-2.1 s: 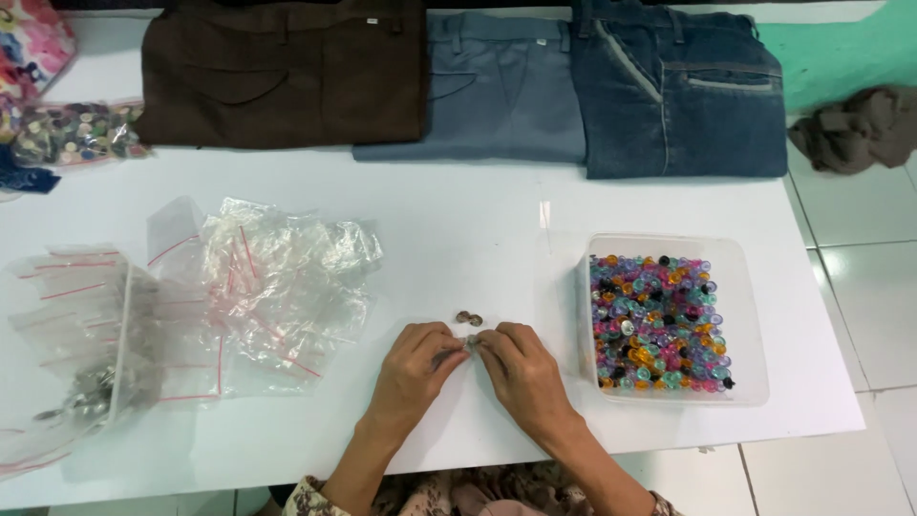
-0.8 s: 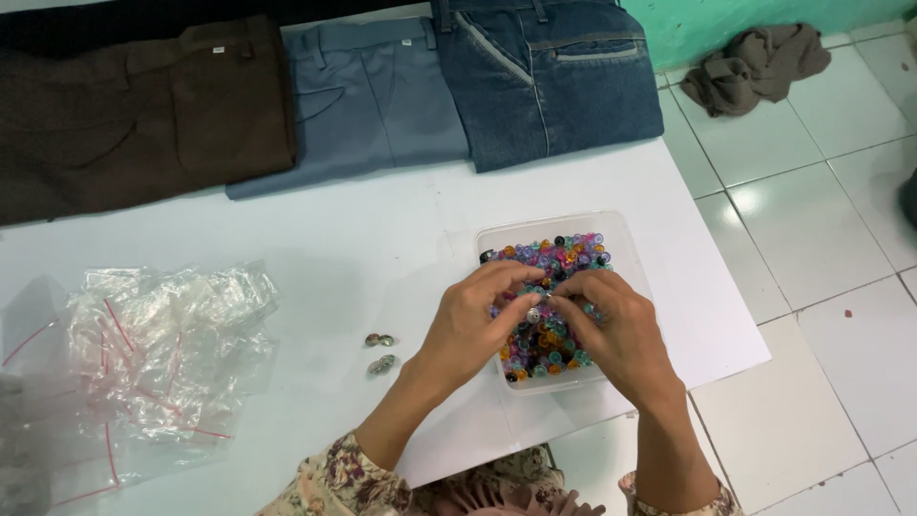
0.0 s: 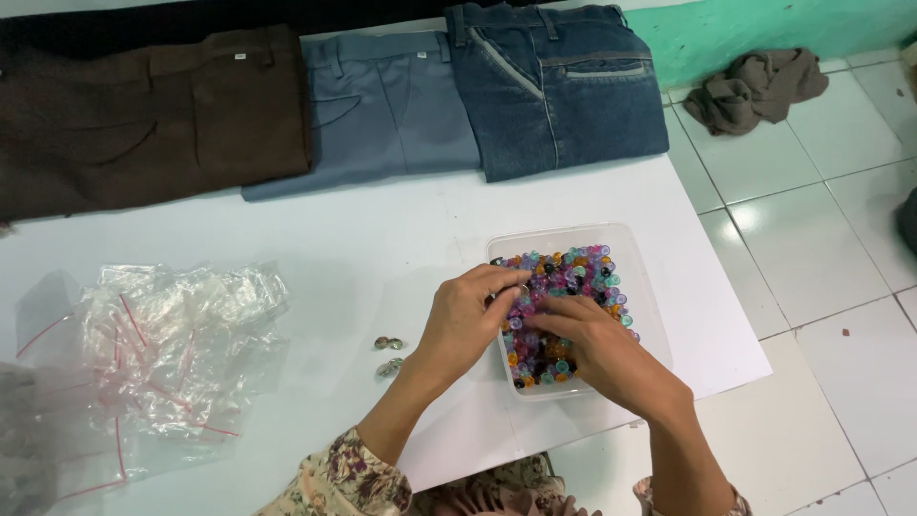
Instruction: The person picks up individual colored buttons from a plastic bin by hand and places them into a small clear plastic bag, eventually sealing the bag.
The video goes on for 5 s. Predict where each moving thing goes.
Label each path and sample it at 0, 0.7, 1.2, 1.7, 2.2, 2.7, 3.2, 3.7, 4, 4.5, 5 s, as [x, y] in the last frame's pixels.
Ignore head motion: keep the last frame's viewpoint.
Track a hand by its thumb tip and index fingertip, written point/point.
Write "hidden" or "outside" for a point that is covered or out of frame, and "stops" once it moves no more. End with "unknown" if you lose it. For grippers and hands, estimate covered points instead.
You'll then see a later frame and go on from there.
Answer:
metallic button: hidden hidden hidden hidden hidden [494, 322] [389, 397] stops
metallic button: hidden hidden hidden hidden hidden [547, 282] [418, 389] [410, 386] stops
left hand: [516, 288]/[527, 271] [521, 290]/[533, 279] [521, 289]/[535, 277] [520, 291]/[536, 280] [519, 292]/[535, 281] [483, 327]/[492, 314] [378, 409]/[382, 397] [379, 403]/[381, 381] [442, 356]/[456, 344] [531, 281]/[541, 275] [535, 286]/[537, 265]
right hand: [580, 336]/[528, 322] [571, 273]/[542, 264] [572, 303]/[533, 300] [594, 339]/[557, 348] [568, 278]/[563, 276] [554, 295]/[556, 286] [413, 401]/[411, 394] [407, 412]/[399, 392] [525, 335]/[517, 318] [556, 289]/[554, 288] [550, 274]/[546, 271]

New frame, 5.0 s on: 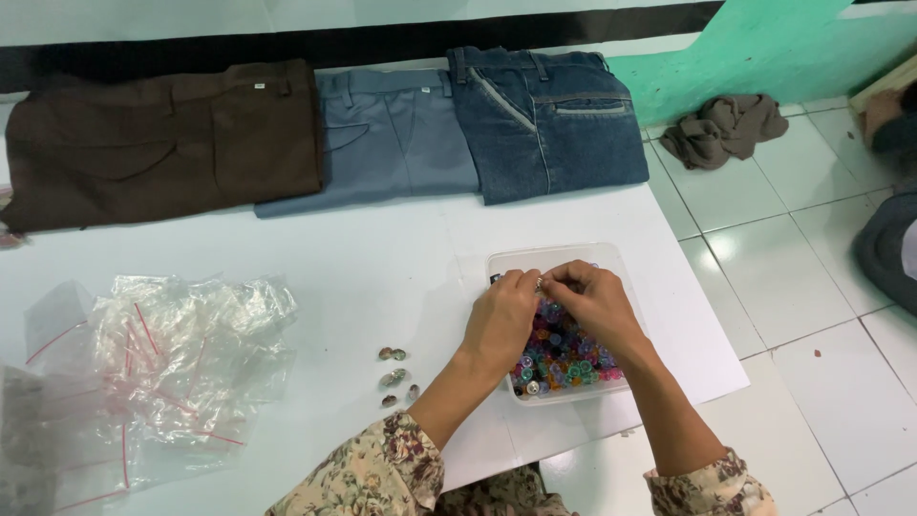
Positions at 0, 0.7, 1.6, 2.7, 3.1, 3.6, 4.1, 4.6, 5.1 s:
metallic button: hidden hidden [430, 419] [412, 413] stops
left hand: [532, 295]/[534, 276] [537, 285]/[539, 277] [381, 433]/[377, 435] [538, 337]/[544, 325] [532, 311]/[543, 297] [531, 302]/[542, 287] stops
right hand: [546, 283]/[542, 281] [543, 291]/[544, 291] [433, 430]/[431, 419] [591, 306]/[579, 298] [569, 302]/[568, 295] [554, 293]/[550, 296] [549, 293]/[548, 288] stops

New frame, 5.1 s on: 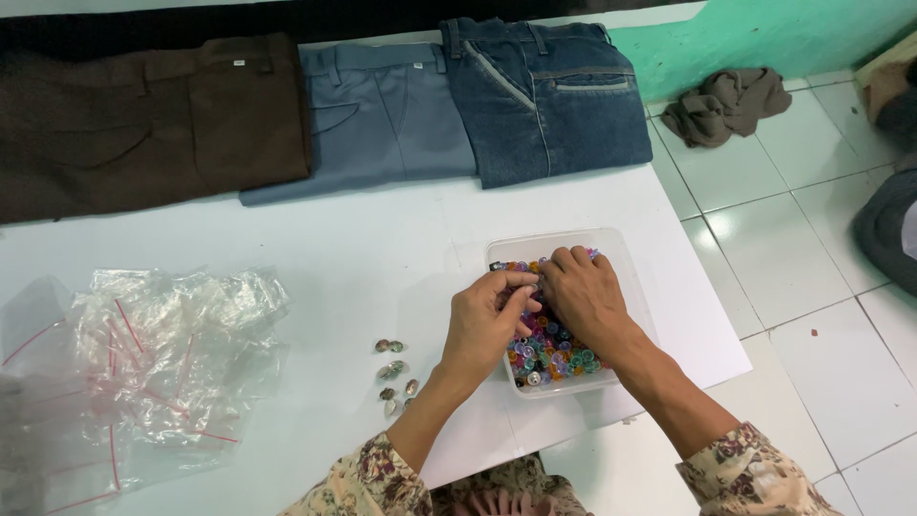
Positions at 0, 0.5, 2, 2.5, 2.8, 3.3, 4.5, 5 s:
small clear zip bag with red seal: hidden hidden hidden hidden [231, 378] [325, 294] [330, 329] [296, 322]
metallic button: hidden [545, 274] hidden [382, 336] stops
left hand: [528, 292]/[538, 281] [529, 294]/[539, 283] [272, 391]/[282, 381] [217, 434]/[241, 424] [212, 376]/[245, 360] [329, 293]/[322, 298] [352, 354]/[349, 297] [325, 340]/[314, 285]
right hand: [549, 279]/[549, 275] [546, 273]/[547, 270] [312, 362]/[300, 345] [252, 391]/[263, 393] [269, 405]/[269, 406] [343, 328]/[339, 295] [347, 344]/[346, 345] [366, 314]/[362, 299]

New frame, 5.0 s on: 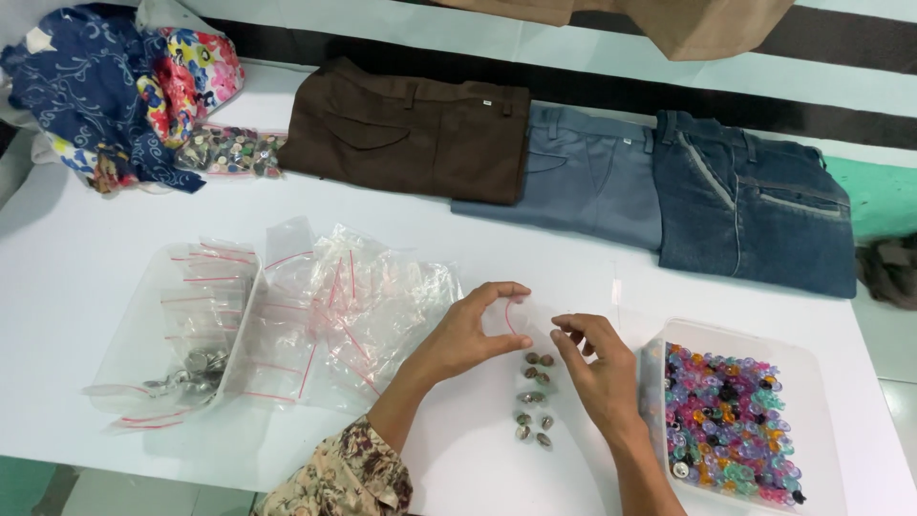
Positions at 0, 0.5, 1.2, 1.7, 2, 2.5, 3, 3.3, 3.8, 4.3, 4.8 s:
small clear zip bag with red seal: [506, 318] [508, 322] [514, 331] [511, 323] [512, 322] [517, 330] [520, 335] [518, 332] [508, 323] [517, 332] [521, 340]
metallic button: [530, 373] [530, 373] [530, 373] [530, 373] [530, 371] [552, 334] [548, 329] hidden hidden hidden hidden
metallic button: [543, 378] [543, 378] [543, 378] [543, 378] [540, 375] [558, 335] hidden hidden hidden hidden hidden
metallic button: [524, 397] [524, 397] [524, 397] [524, 397] [524, 397] [524, 397] [524, 397] [524, 397] [527, 396] [548, 339] hidden
metallic button: [537, 397] [537, 397] [537, 397] [537, 397] [537, 397] [537, 397] [537, 397] [537, 397] [538, 394] [554, 342] hidden
metallic button: [532, 358] [531, 357] [549, 323] hidden hidden hidden hidden hidden hidden hidden hidden
metallic button: [546, 360] [542, 360] [554, 326] hidden hidden hidden hidden hidden hidden hidden hidden
left hand: [530, 343]/[527, 293] [532, 346]/[530, 298] [536, 357]/[538, 306] [537, 356]/[532, 297] [535, 356]/[533, 295] [539, 359]/[536, 303] [541, 366]/[540, 310] [540, 364]/[538, 307] [532, 349]/[531, 297] [539, 363]/[537, 307] [544, 372]/[542, 315]
right hand: [557, 335]/[556, 321] [540, 359]/[533, 357] [555, 335]/[553, 324] [554, 337]/[548, 326] [534, 377]/[528, 366] [556, 340]/[556, 330] [556, 338]/[552, 326] [568, 345]/[553, 343] [531, 402]/[523, 399] [554, 347]/[552, 336] [556, 343]/[552, 330]

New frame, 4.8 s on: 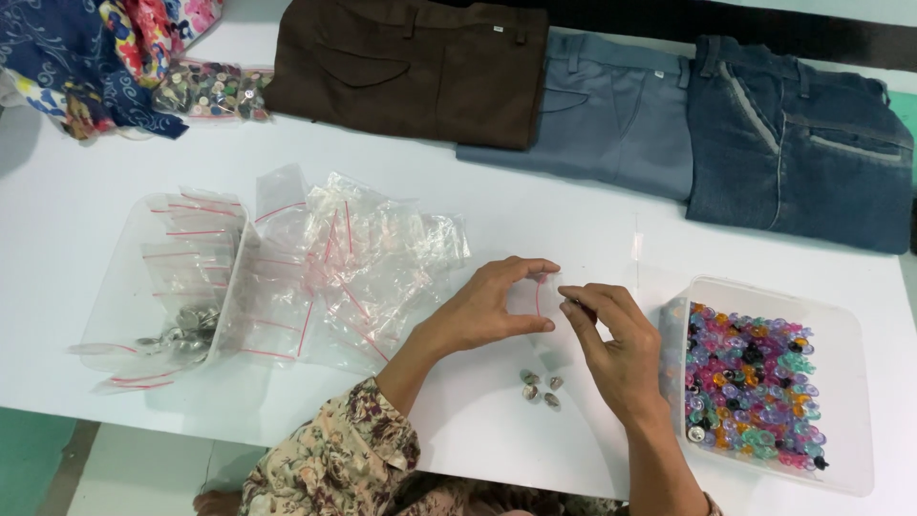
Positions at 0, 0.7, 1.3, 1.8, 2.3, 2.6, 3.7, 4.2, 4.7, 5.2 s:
small clear zip bag with red seal: [530, 298] [513, 276] [518, 281] [532, 300] [534, 302] [523, 285] [540, 307] [535, 306] [526, 295] [547, 304]
metallic button: [529, 378] [529, 378] [546, 340] [561, 307] hidden hidden hidden hidden hidden hidden
metallic button: [555, 383] hidden hidden [567, 311] hidden hidden hidden hidden hidden hidden
metallic button: [530, 393] [530, 393] [530, 393] [530, 393] [530, 393] [530, 393] [542, 305] hidden hidden hidden
metallic button: [552, 400] [552, 400] [552, 400] [552, 400] [552, 400] [552, 400] [562, 311] hidden hidden hidden
left hand: [554, 332]/[554, 271] [537, 305]/[539, 249] [540, 309]/[543, 253] [556, 334]/[559, 272] [559, 340]/[563, 276] [548, 318]/[550, 260] [559, 342]/[570, 284] [557, 332]/[569, 284] [524, 266]/[561, 263] [536, 271]/[577, 270]
right hand: [568, 302]/[565, 288] [533, 413]/[510, 373] [529, 366]/[515, 364] [571, 315]/[565, 301] [569, 313]/[563, 296] [544, 356]/[546, 326] [574, 326]/[566, 309] [584, 316]/[579, 297] [545, 307]/[567, 269] [543, 313]/[549, 300]

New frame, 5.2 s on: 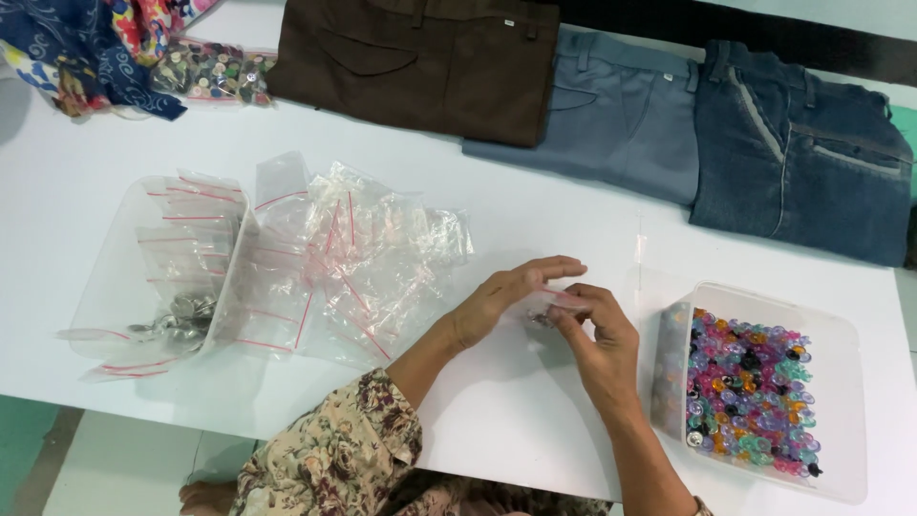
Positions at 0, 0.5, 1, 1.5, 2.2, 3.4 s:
small clear zip bag with red seal: [552, 304] [556, 301] [580, 292] [572, 280] [567, 273] [571, 294]
left hand: [546, 271]/[585, 271] [514, 240]/[544, 240] [553, 321]/[566, 279] [557, 303]/[558, 286] [561, 288]/[566, 280] [556, 300]/[558, 292]
right hand: [548, 313]/[554, 300] [557, 302]/[560, 291] [589, 284]/[587, 275] [570, 297]/[570, 297] [569, 296]/[567, 301] [559, 297]/[561, 293]

